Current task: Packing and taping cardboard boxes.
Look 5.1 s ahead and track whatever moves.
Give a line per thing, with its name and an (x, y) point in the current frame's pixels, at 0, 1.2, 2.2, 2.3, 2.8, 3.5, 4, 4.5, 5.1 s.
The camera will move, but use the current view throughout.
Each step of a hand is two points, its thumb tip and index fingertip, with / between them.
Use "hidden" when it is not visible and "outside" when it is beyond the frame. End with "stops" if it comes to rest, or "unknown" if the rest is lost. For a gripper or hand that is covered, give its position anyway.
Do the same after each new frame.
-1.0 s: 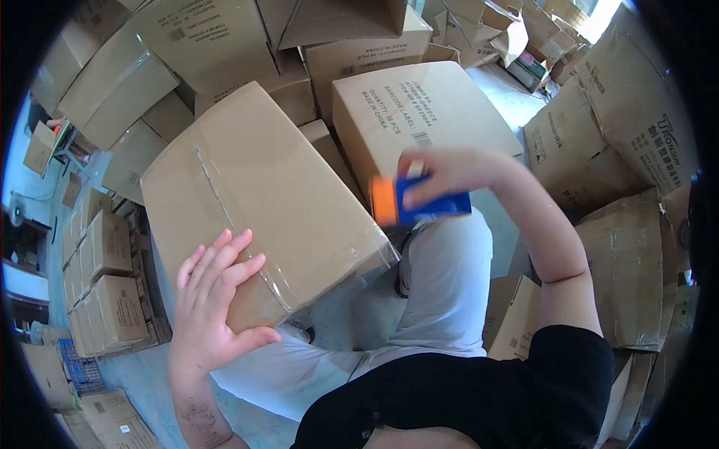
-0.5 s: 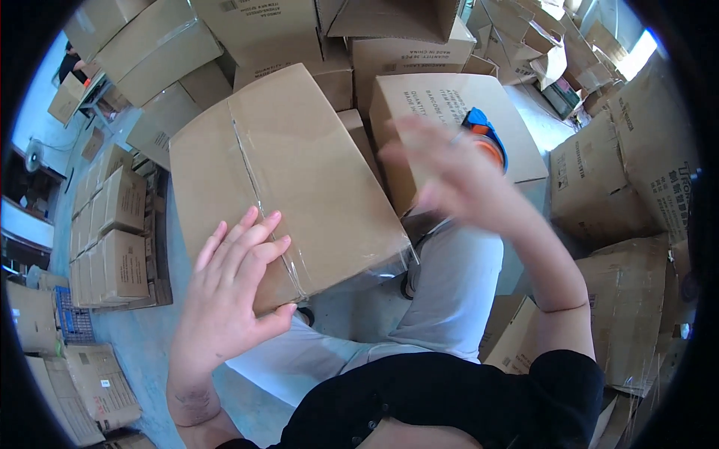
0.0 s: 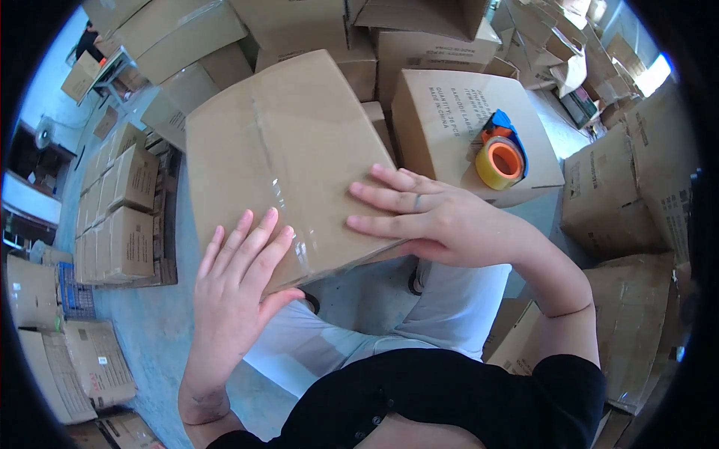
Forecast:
large taped cardboard box: (294, 171) (240, 197) (255, 184) (250, 188) (243, 194) (252, 186) (242, 208) (137, 251) (148, 212)
left hand: (298, 299)/(279, 238) (196, 261)/(182, 245) (331, 294)/(299, 262) (316, 290)/(271, 256) (313, 288)/(255, 253) (295, 289)/(267, 247) (193, 238)/(195, 211) (169, 358)/(136, 315) (160, 329)/(162, 301)
right hand: (407, 247)/(352, 224) (363, 277)/(327, 225) (380, 255)/(352, 269) (374, 257)/(357, 269) (365, 273)/(345, 277) (352, 285)/(378, 173) (371, 276)/(347, 198) (225, 361)/(170, 315) (253, 307)/(235, 234)

